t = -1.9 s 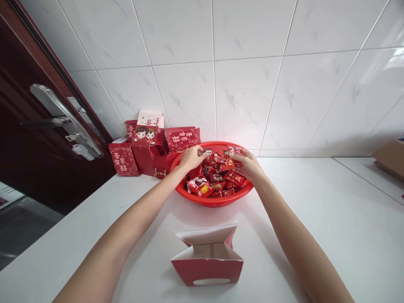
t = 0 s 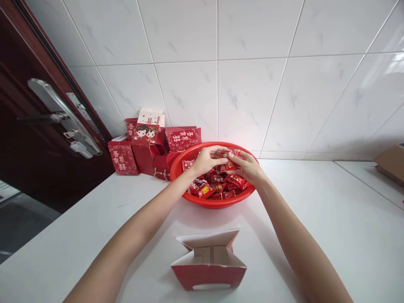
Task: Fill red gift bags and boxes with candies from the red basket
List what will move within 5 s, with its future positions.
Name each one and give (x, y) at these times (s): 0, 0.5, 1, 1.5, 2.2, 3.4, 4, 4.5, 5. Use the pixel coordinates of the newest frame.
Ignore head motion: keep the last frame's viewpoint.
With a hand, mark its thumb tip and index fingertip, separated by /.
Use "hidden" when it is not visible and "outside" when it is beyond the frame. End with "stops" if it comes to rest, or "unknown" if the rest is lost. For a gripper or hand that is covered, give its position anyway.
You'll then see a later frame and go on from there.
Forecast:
left hand: (231, 162)/(230, 152) (192, 174)/(202, 164) (209, 161)/(211, 161) (192, 170)/(198, 170) (215, 167)/(218, 161) (225, 161)/(222, 157) (226, 166)/(225, 162) (190, 183)/(191, 182) (201, 183)/(205, 176)
right hand: (226, 154)/(226, 154) (228, 154)/(231, 154) (227, 154)/(229, 154) (227, 156)/(229, 155) (226, 157)/(226, 157) (223, 167)/(223, 160) (223, 162)/(225, 158) stops

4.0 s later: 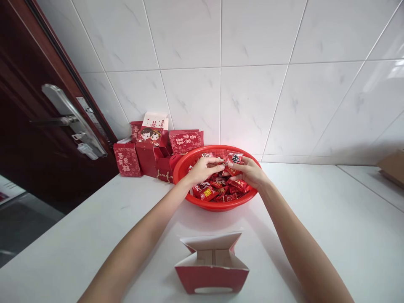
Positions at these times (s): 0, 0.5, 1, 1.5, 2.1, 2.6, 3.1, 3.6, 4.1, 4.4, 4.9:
plain red gift bag with window: (212, 269) (212, 269) (212, 269) (212, 269) (212, 269) (212, 269) (212, 269) (212, 269) (212, 269) (212, 269) (221, 272)
bunch of red wrapped candies: (234, 160) (236, 160) (235, 160) (233, 160) (235, 159) (235, 160) (235, 160) (230, 159) (236, 173) (270, 177) (258, 212)
left hand: (228, 169)/(228, 165) (192, 185)/(194, 184) (203, 185)/(207, 179) (221, 171)/(229, 167) (204, 198)/(201, 192) (207, 185)/(202, 183) (205, 183)/(204, 180) (217, 172)/(216, 166) (210, 187)/(207, 170) (187, 256)/(191, 258) (207, 240)/(207, 261)
right hand: (226, 165)/(227, 161) (227, 164)/(229, 160) (227, 164)/(229, 160) (225, 163)/(226, 160) (225, 163)/(227, 161) (225, 163)/(228, 161) (226, 163)/(228, 160) (221, 168)/(220, 164) (215, 183)/(221, 178) (243, 191)/(248, 182) (241, 235)/(236, 210)

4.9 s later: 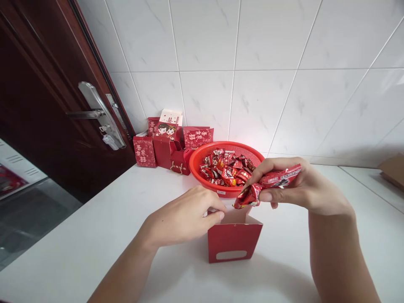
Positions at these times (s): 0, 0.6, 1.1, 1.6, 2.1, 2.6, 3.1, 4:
plain red gift bag with window: (234, 237) (236, 258) (242, 265) (241, 245) (240, 259) (236, 252) (236, 243) (233, 223)
bunch of red wrapped candies: (268, 183) (267, 266) (250, 257) (243, 255) (261, 236) (239, 229) (237, 219) (239, 192)
left hand: (224, 211)/(223, 227) (237, 273)/(235, 254) (236, 270)/(235, 248) (233, 261)/(234, 245) (234, 261)/(232, 250) (229, 249)/(228, 238) (228, 242)/(227, 231) (224, 215)/(228, 204)
right hand: (256, 198)/(251, 184) (265, 242)/(248, 268) (252, 243)/(250, 260) (235, 259)/(244, 260) (250, 254)/(241, 247) (228, 243)/(234, 239) (226, 230)/(236, 224) (232, 192)/(235, 192)

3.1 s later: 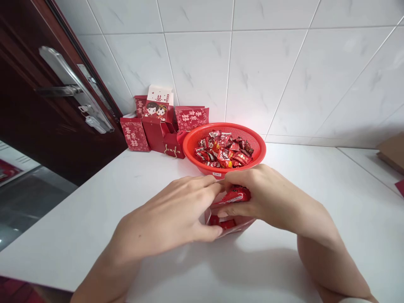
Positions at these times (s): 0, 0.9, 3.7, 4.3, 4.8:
plain red gift bag with window: (230, 221) (227, 204) (221, 194) (225, 193) (225, 191)
bunch of red wrapped candies: (230, 199) (233, 172) hidden hidden hidden
left hand: (220, 222)/(220, 211) (217, 196)/(222, 185) (210, 174)/(231, 165) (216, 172)/(232, 162) (218, 180)/(230, 160)
right hand: (219, 210)/(230, 205) (226, 172)/(229, 172) unknown

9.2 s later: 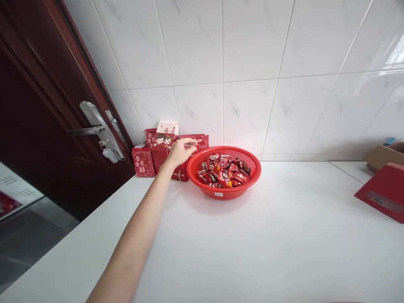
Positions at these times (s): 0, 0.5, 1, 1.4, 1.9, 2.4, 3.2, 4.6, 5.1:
red gift bag with floral print: (197, 142) (197, 141) (194, 131) (212, 183) (235, 212) (229, 218) (233, 229) (231, 218) (231, 218)
left hand: (196, 148)/(199, 145) (198, 142)/(199, 136) (196, 135)/(197, 138) (229, 204)/(237, 213) (222, 197)/(231, 191) (228, 204)/(235, 196) (210, 221)/(242, 208) (209, 169)/(215, 166) (216, 163)/(211, 165)

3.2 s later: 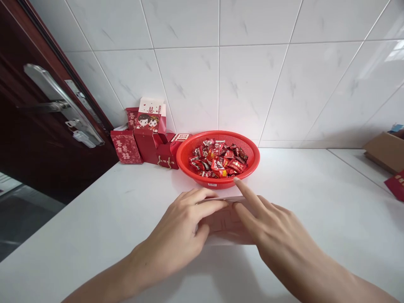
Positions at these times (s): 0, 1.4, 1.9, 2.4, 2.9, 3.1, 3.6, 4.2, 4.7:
red gift bag with floral print: (226, 222) (223, 209) stops
dark red candy packet: hidden hidden (207, 143) (219, 124) (232, 126) (233, 125) (235, 127) (241, 127) (241, 128)
left hand: (199, 218)/(237, 204) (201, 155)/(208, 152) (209, 149)/(204, 151) (226, 129)/(223, 132) (213, 134)/(217, 133) (203, 135)/(207, 140) (216, 149)/(216, 142) (218, 148)/(221, 140) (216, 148)/(221, 145)
right hand: (265, 229)/(239, 220) (244, 169)/(236, 171) (237, 160)/(236, 167) (220, 130)/(219, 128) (232, 127)/(234, 130) (234, 126)/(238, 128) (236, 127)/(240, 128) (240, 124)/(242, 128) (239, 125)/(241, 128)

